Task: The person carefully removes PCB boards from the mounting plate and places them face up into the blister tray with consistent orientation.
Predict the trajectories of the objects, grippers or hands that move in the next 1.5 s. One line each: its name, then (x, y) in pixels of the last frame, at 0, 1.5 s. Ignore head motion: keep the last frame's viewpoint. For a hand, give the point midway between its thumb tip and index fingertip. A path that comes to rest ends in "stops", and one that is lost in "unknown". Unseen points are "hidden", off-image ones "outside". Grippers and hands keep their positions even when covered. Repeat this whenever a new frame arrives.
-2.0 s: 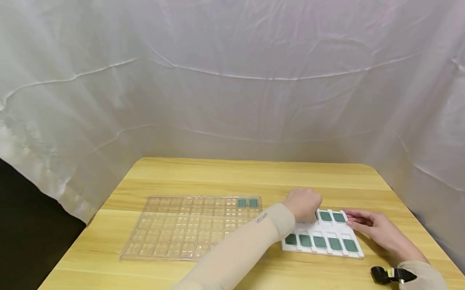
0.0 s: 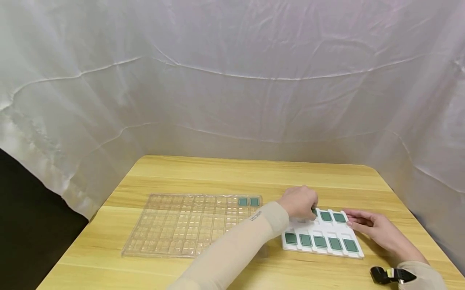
green square PCB board: (314, 212) (276, 192)
left hand: (312, 214) (279, 198)

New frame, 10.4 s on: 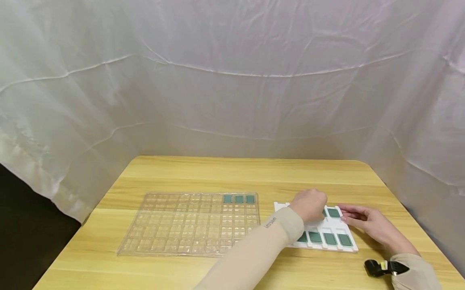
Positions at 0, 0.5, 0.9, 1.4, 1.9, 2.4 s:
green square PCB board: (323, 213) (323, 213) (323, 213) (323, 212) (310, 200) (285, 189)
left hand: (323, 214) (322, 213) (321, 212) (321, 213) (306, 203) (282, 193)

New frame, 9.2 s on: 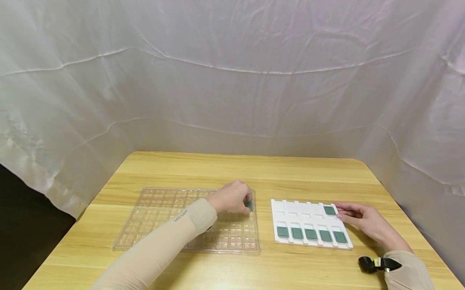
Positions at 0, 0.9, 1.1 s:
left hand: (250, 209) (256, 205) (262, 203)

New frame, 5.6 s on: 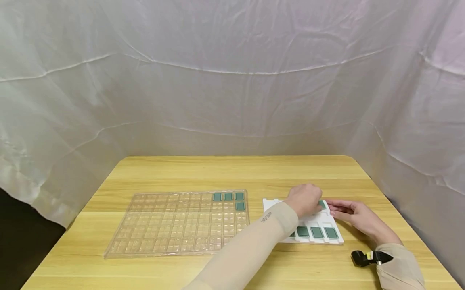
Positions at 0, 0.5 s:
green square PCB board: (321, 205) (313, 201)

